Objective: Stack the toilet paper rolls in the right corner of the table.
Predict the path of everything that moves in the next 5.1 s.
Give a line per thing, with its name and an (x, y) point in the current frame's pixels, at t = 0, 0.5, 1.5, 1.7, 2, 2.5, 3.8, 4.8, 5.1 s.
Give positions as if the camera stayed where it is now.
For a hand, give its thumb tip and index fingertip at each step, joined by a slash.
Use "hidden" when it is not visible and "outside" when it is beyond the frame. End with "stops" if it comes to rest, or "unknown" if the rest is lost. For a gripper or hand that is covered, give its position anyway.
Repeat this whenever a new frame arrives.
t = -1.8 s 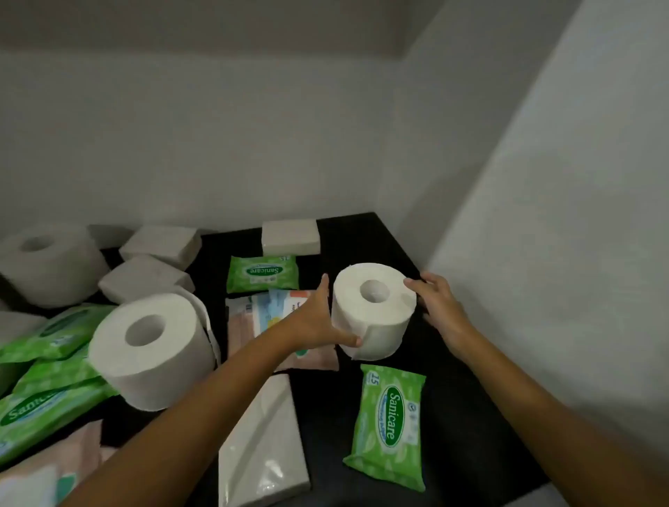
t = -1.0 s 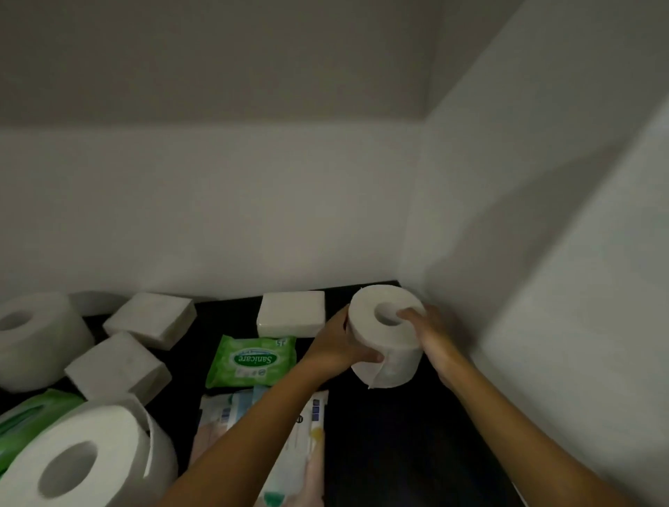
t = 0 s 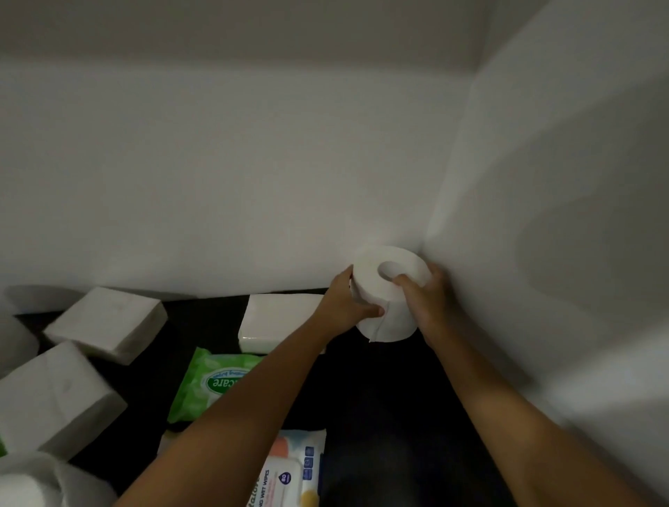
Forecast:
white toilet paper roll: (47, 485) (47, 485) (47, 485) (47, 485) (47, 485) (47, 485) (310, 304) stops
square white tissue pack: (276, 322) (276, 322) (283, 324) (260, 318) (215, 322) (193, 329) stops
left hand: (385, 312)/(374, 270) (368, 305)/(349, 274) (249, 324)/(232, 311) (239, 311)/(223, 301) (200, 312)/(177, 304) outside/(12, 349) (265, 315)/(263, 272) (281, 292)/(274, 274) (310, 324)/(277, 275)
right hand: (381, 271)/(412, 261) (399, 278)/(427, 261) (318, 330)/(330, 316) (290, 320)/(298, 305) (241, 322)/(253, 305) (157, 395)/(171, 364) (295, 301)/(340, 264) (303, 294)/(340, 272) (312, 333)/(317, 300)

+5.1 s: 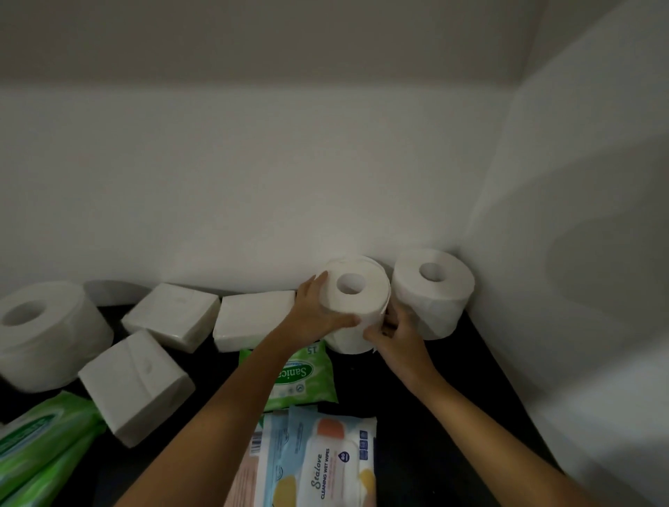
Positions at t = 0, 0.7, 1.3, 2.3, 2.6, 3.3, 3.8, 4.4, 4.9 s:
white toilet paper roll: (49, 335) (49, 335) (49, 335) (52, 336) (76, 332) (315, 233) (437, 238) (435, 246) (451, 245)
left hand: (359, 319)/(325, 274) (368, 307)/(348, 277) (312, 316)/(289, 279) outside (19, 309)/(2, 322) (263, 213)/(250, 194) (445, 232)/(418, 211) (436, 222)/(409, 221) (312, 246)/(301, 227)
right hand: (361, 328)/(364, 297) (384, 318)/(386, 326) (347, 334)/(357, 327) (56, 299)/(97, 293) (52, 305)/(97, 310) (310, 206)/(336, 216) (463, 214)/(485, 221) (465, 215)/(484, 223) (363, 236)/(403, 215)

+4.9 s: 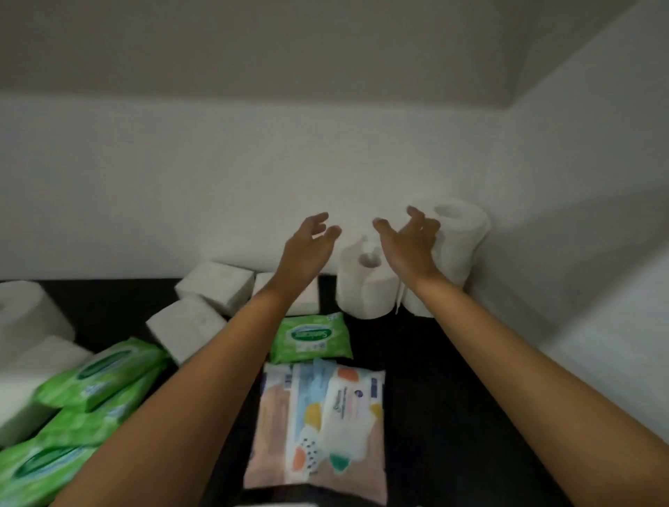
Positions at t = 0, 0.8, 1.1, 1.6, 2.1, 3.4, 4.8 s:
white toilet paper roll: (29, 314) (2, 333) (27, 331) (25, 303) (237, 214) (371, 237) (375, 236)
left hand: (338, 226)/(328, 213) outside outside outside (206, 222)/(200, 197) (365, 221)/(348, 211) (349, 233)/(337, 248)
right hand: (377, 219)/(409, 207) (34, 287)/(61, 293) (16, 294)/(67, 288) outside/(48, 282) (220, 201)/(261, 200) (371, 220)/(390, 214) (476, 234)/(456, 240)

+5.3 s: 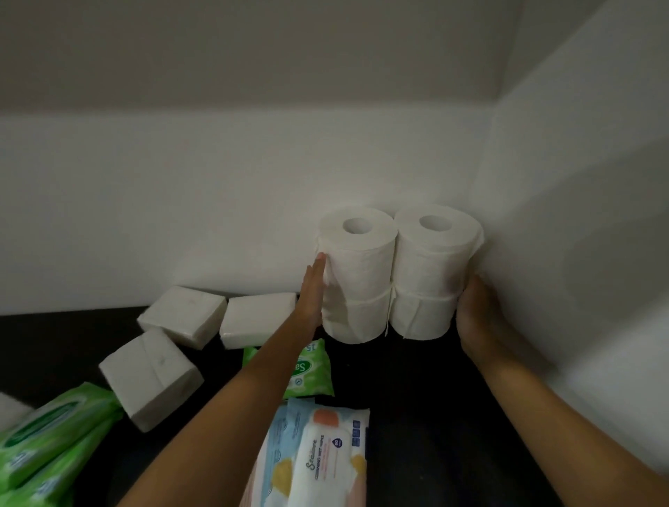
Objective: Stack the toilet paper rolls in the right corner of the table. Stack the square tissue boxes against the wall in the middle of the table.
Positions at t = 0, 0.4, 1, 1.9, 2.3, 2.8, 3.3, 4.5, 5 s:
square white tissue pack: (257, 319) (257, 319) (257, 319) (257, 319) (257, 319) (257, 319) (257, 322) (265, 336) (269, 318)
square white tissue pack: (183, 315) (183, 315) (183, 315) (183, 315) (183, 315) (183, 315) (183, 315) (166, 338) (179, 327)
green Sanicare wipes pack: (303, 369) (303, 369) (292, 366) (314, 459) (309, 461) outside (305, 485) stops
pink and blue wet wipes pack: (311, 457) (311, 457) (311, 457) (311, 457) outside outside (260, 468) stops
left hand: (322, 253)/(313, 265) (273, 337)/(270, 319) (254, 370)/(252, 346) (266, 447)/(267, 399) (273, 437)/(258, 399) (275, 493)/(258, 445) (187, 336)/(174, 308) (144, 362)/(163, 342) (215, 347)/(193, 315)
right hand: (466, 275)/(449, 277) (354, 333)/(352, 330) (304, 358)/(326, 345) (310, 449)/(346, 421) (269, 433)/(294, 407) (280, 463)/(289, 447) (242, 325)/(263, 296) (211, 340)/(240, 304) (243, 334)/(252, 302)

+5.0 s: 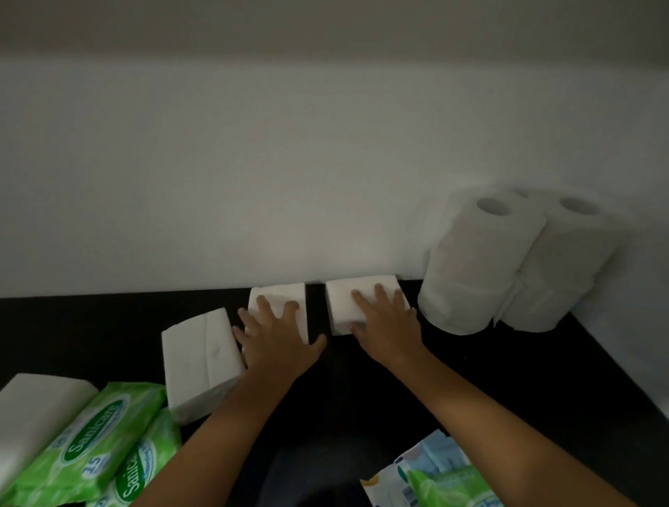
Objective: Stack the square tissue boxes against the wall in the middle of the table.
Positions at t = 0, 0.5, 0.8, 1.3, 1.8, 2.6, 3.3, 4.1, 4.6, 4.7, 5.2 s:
square white tissue pack: (365, 303) (363, 306) (365, 322) stops
square white tissue pack: (278, 312) (291, 286) (355, 281) (373, 280) (364, 285) stops
square white tissue pack: (202, 363) (202, 363) (202, 363) (202, 363) (202, 363) (197, 370) (243, 358) (274, 313) (280, 309) (280, 308) (281, 318)
left hand: (326, 335)/(292, 299) (304, 281)/(280, 264) (300, 250)/(345, 264) (343, 261)/(337, 268) (331, 266)/(332, 279) (196, 321)/(154, 304) (252, 359)/(216, 312) (262, 332)/(248, 303) (267, 326)/(254, 303) (266, 326)/(255, 304) (250, 315)/(215, 289)
right hand: (352, 321)/(353, 286) (361, 298)/(370, 265) (387, 261)/(369, 273) (394, 265)/(411, 278) (387, 275)/(395, 284) (241, 336)/(255, 326) (298, 346)/(309, 337) (308, 350)/(309, 322) (305, 345)/(314, 318) (304, 348)/(318, 323) (286, 349)/(293, 328)

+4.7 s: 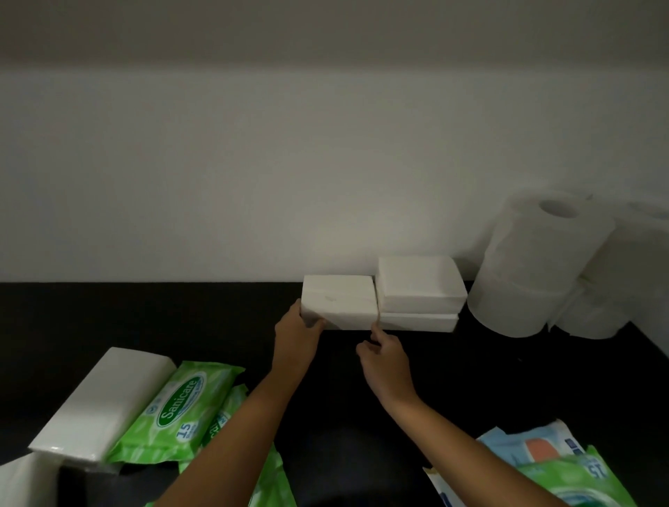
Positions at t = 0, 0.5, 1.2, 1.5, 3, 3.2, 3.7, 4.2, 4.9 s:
square white tissue pack: (101, 405) (101, 405) (139, 389) (127, 348) (338, 278) stops
left hand: (325, 318)/(313, 296) (311, 306)/(277, 281) (125, 457)/(76, 389) (101, 428)/(69, 328) (315, 265)/(289, 266) (314, 269)/(310, 268) (298, 262)/(290, 257) outside outside
right hand: (362, 340)/(371, 318) (347, 340)/(350, 321) (133, 354)/(154, 350) (143, 324)/(151, 318) (410, 254)/(418, 236) (423, 266)/(443, 256) (430, 262)/(458, 243) outside/(472, 477) outside

